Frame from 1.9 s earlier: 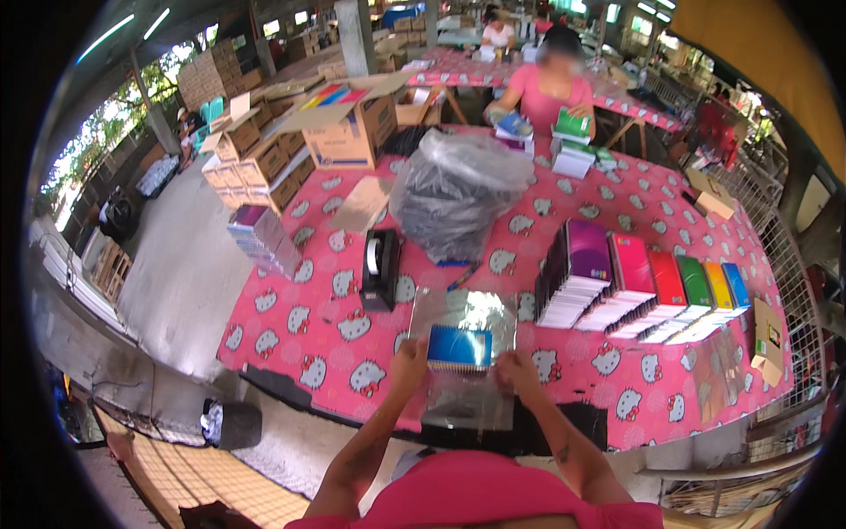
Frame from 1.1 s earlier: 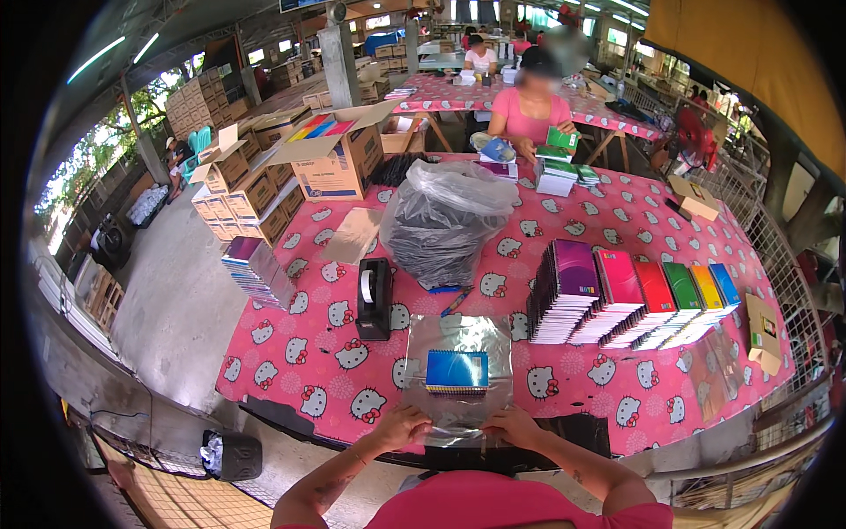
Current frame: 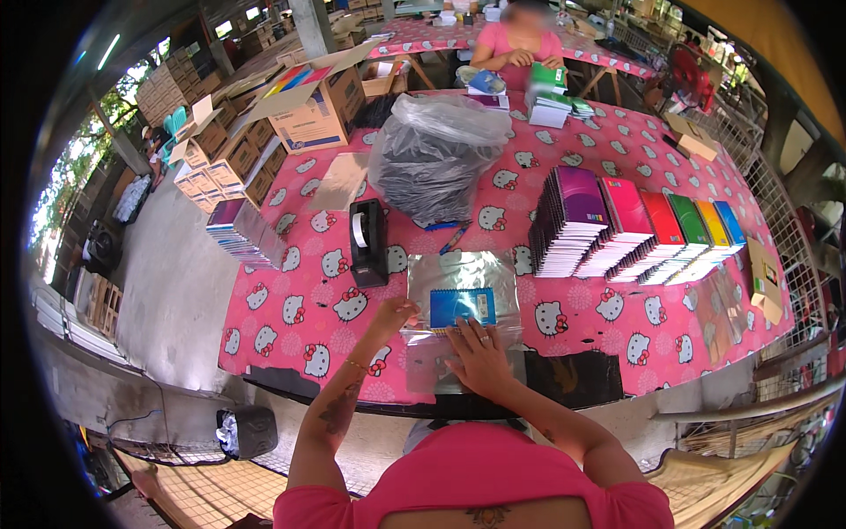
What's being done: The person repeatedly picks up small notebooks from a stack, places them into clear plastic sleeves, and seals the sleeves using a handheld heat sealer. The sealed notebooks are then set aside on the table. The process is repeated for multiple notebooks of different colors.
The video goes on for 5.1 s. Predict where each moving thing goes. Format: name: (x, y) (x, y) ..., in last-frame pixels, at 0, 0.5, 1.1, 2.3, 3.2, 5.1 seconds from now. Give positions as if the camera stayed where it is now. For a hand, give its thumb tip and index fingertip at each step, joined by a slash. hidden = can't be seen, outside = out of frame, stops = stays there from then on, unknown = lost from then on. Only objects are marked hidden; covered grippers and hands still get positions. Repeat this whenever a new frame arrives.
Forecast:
left hand: (416, 311)/(417, 309) (462, 266)/(460, 262) (460, 262)/(459, 257) (454, 326)/(453, 311) (357, 284)/(355, 286) (452, 331)/(434, 323)
right hand: (452, 361)/(453, 331) (452, 352)/(448, 326) (456, 350)/(449, 326) (482, 334)/(475, 310) stops

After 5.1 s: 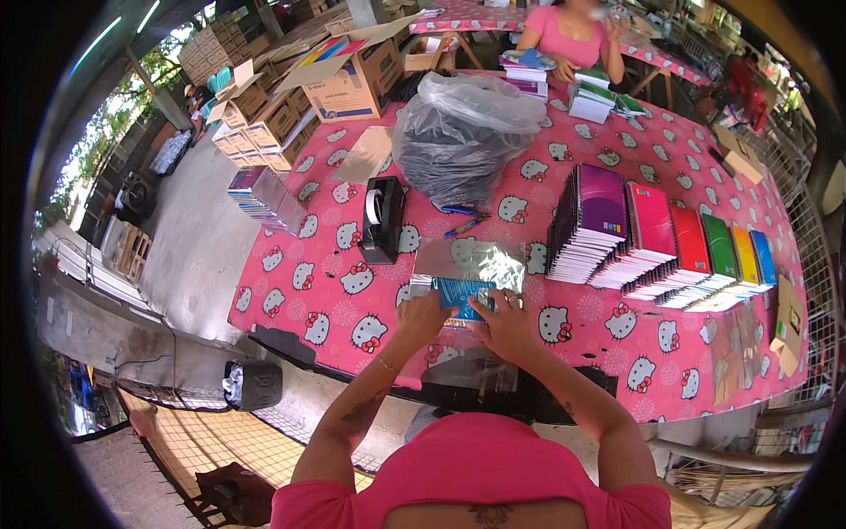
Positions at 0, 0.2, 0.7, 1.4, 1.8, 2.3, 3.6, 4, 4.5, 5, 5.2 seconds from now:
clear plastic wrapping sheet: (464, 299) (464, 295) (459, 286) (455, 288) (461, 279) (472, 283) (466, 290) (467, 287) (469, 288) (458, 288) (467, 285)
left hand: (454, 314)/(438, 303) (480, 328)/(480, 307) (384, 248)/(377, 235) (405, 266)/(407, 257) (434, 274)/(440, 265) (474, 268)/(472, 230) (465, 272)/(459, 268) (407, 231)/(397, 225) (365, 249)/(364, 250) (458, 270)/(455, 273) (461, 268)/(462, 249)
right hand: (475, 323)/(479, 300) (477, 279)/(477, 269) (480, 298)/(478, 278) (438, 300)/(444, 275) (473, 295)/(494, 257) (471, 319)/(465, 293) (473, 287)/(471, 263) (471, 283)/(479, 257) (471, 283)/(478, 258) (468, 283)/(476, 256) (474, 278)/(484, 254)

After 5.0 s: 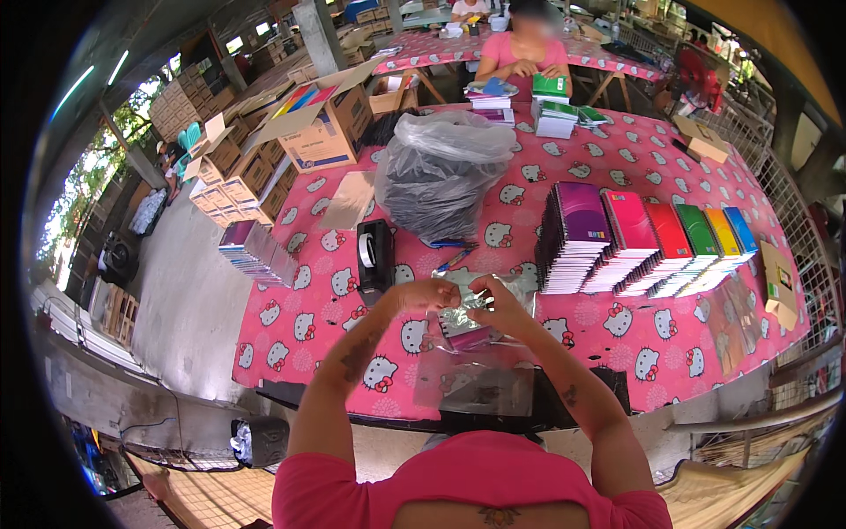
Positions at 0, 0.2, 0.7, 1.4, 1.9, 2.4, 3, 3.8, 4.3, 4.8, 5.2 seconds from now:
bundle of spiral notebooks with blue and purple covers: (464, 325) (471, 321) (486, 317) (476, 338) (470, 338) (465, 335) (482, 338) (485, 339) (490, 330) (483, 334) (483, 333)
clear plastic wrapping sheet: (464, 321) (471, 317) (486, 315) (479, 334) (474, 334) (467, 332) (483, 332) (485, 334) (490, 326) (484, 331) (484, 330)
left hand: (460, 305)/(458, 307) (464, 302)/(461, 284) (473, 340)/(454, 320) (369, 278)/(371, 279) (378, 288)/(379, 287) (449, 321)/(457, 308) (484, 319)/(494, 306) (474, 345)/(484, 320) (486, 313)/(478, 298) (373, 276)/(371, 281) (381, 288)/(378, 293)
right hand: (473, 315)/(476, 288) (478, 309)/(483, 285) (495, 331)/(489, 316) (460, 341)/(464, 317) (455, 339)/(460, 320) (453, 344)/(459, 320) (487, 361)/(481, 332) (498, 346)/(487, 315) (492, 329)/(497, 306) (492, 320)/(494, 308) (494, 319)/(496, 308)

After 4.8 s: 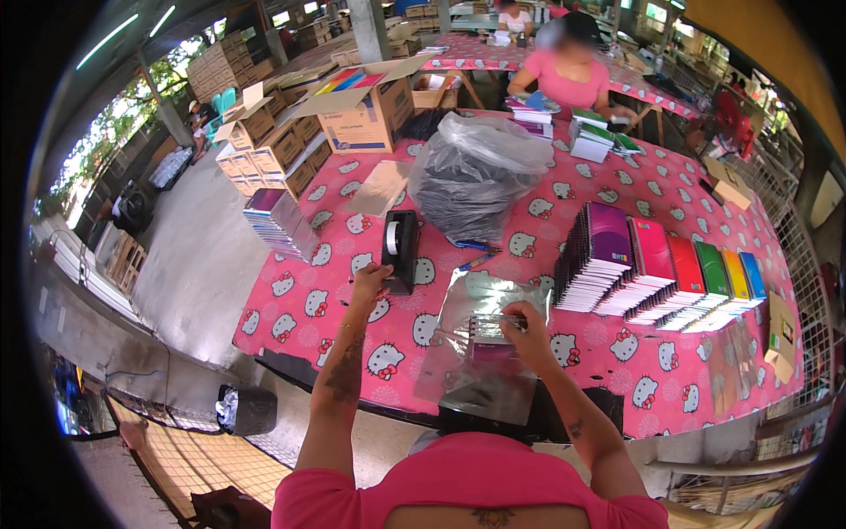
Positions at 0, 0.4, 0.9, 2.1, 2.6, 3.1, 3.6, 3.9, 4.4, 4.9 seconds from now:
bundle of spiral notebooks with blue and purple covers: (492, 337) (492, 337) (490, 335) (255, 191) stops
clear plastic wrapping sheet: (492, 335) (492, 334) (490, 331) (255, 193) hidden hidden hidden hidden hidden hidden
blue spiral notebook: (753, 275) (753, 275) (753, 275) (753, 275) (753, 275) (763, 330) (662, 391) (649, 385) (681, 387) hidden
blue spiral notebook: hidden hidden hidden hidden hidden (758, 277) (767, 323) (646, 368) (673, 376) hidden
green spiral notebook: (713, 270) (713, 270) (713, 270) (713, 270) (713, 270) (713, 270) (713, 270) (713, 270) (712, 267) (649, 377)
red spiral notebook: (686, 266) (686, 266) (686, 266) (686, 266) (686, 266) (686, 266) (686, 266) (686, 266) (691, 263) (640, 377)
left hand: (388, 266)/(385, 270) (395, 279)/(391, 283) (488, 314)/(489, 317) (241, 198)/(249, 214) (619, 281)/(627, 239) (744, 307)/(760, 283) (750, 325)/(758, 310) (641, 379)/(641, 366) (678, 297)/(688, 278) (618, 399)/(635, 389)
right hand: (501, 325)/(505, 313) (503, 325)/(507, 314) (501, 325)/(507, 305) (537, 372)/(543, 360) (719, 329)/(741, 306) (764, 351)/(768, 344) (667, 390)/(667, 378) (648, 375)/(651, 362) (704, 306)/(711, 288) (664, 376)/(664, 367)

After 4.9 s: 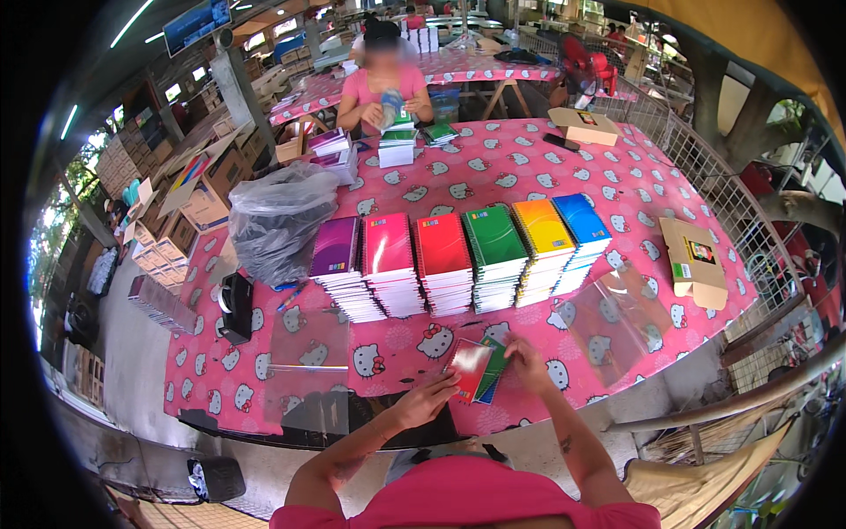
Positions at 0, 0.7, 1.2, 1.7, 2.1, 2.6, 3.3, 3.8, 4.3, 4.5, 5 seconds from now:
blue spiral notebook: hidden hidden hidden hidden hidden hidden hidden (283, 362) (294, 369) stops
yellow spiral notebook: (543, 226) (486, 366) (491, 377) hidden hidden hidden hidden hidden hidden hidden hidden
pink spiral notebook: (387, 243) (407, 334) (459, 381) (459, 381) hidden hidden hidden hidden hidden hidden hidden
green spiral notebook: (494, 235) (494, 235) (494, 235) (478, 367) (493, 376) hidden hidden hidden hidden hidden hidden
red spiral notebook: (442, 243) (442, 243) (442, 243) (424, 282) (466, 369) hidden hidden hidden hidden hidden hidden
purple spiral notebook: (334, 247) (334, 247) (334, 247) (334, 247) (334, 247) (341, 236) (456, 379) hidden hidden hidden hidden
left hand: (445, 398)/(458, 384) (417, 309)/(407, 300) (458, 291)/(449, 261) (403, 318)/(407, 293) (430, 348)/(431, 320) (338, 270)/(335, 247) (433, 379)/(429, 361) (295, 387)/(281, 350) (308, 387)/(289, 350) (305, 390)/(293, 355) (307, 389)/(287, 346)
right hand: (513, 359)/(505, 350) (513, 358)/(508, 349) (513, 296)/(507, 275) (482, 389)/(475, 374) (510, 321)/(508, 300) (465, 340)/(469, 318) (463, 360)/(462, 355) (304, 369)/(314, 326) (291, 389)/(307, 344) (293, 393)/(307, 351) (309, 393)/(316, 355)

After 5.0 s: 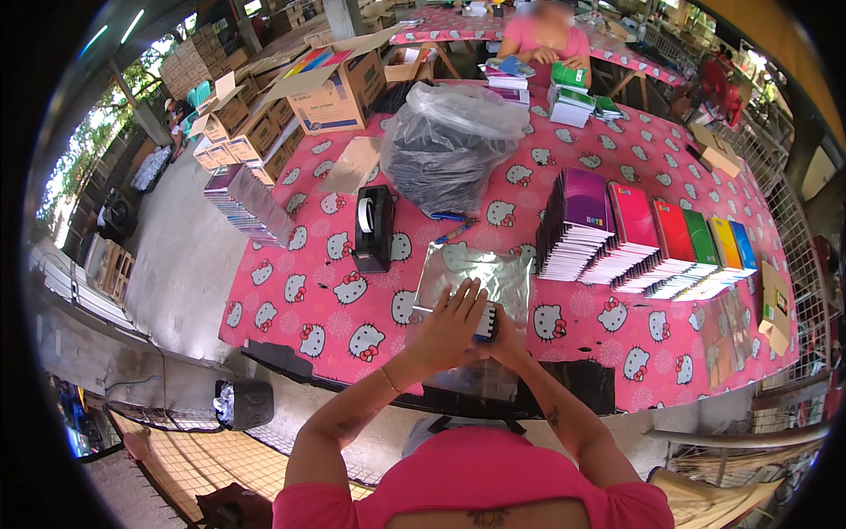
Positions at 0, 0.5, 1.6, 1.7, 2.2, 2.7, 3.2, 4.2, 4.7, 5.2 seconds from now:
left hand: (485, 346)/(480, 293) (466, 299)/(442, 307) (427, 322)/(428, 318) (428, 316)/(428, 312) (470, 262)/(471, 258) (476, 264)/(478, 258) (469, 283)/(474, 276) (424, 311)/(425, 294) (364, 267)/(368, 266) (470, 311)/(456, 314)
right hand: (465, 347)/(480, 304) (496, 352)/(510, 304) (520, 331)/(522, 325) (510, 339)/(514, 328) (444, 351)/(452, 322) (448, 349)/(452, 322) (452, 348)/(453, 322) (480, 334)/(482, 317) stops

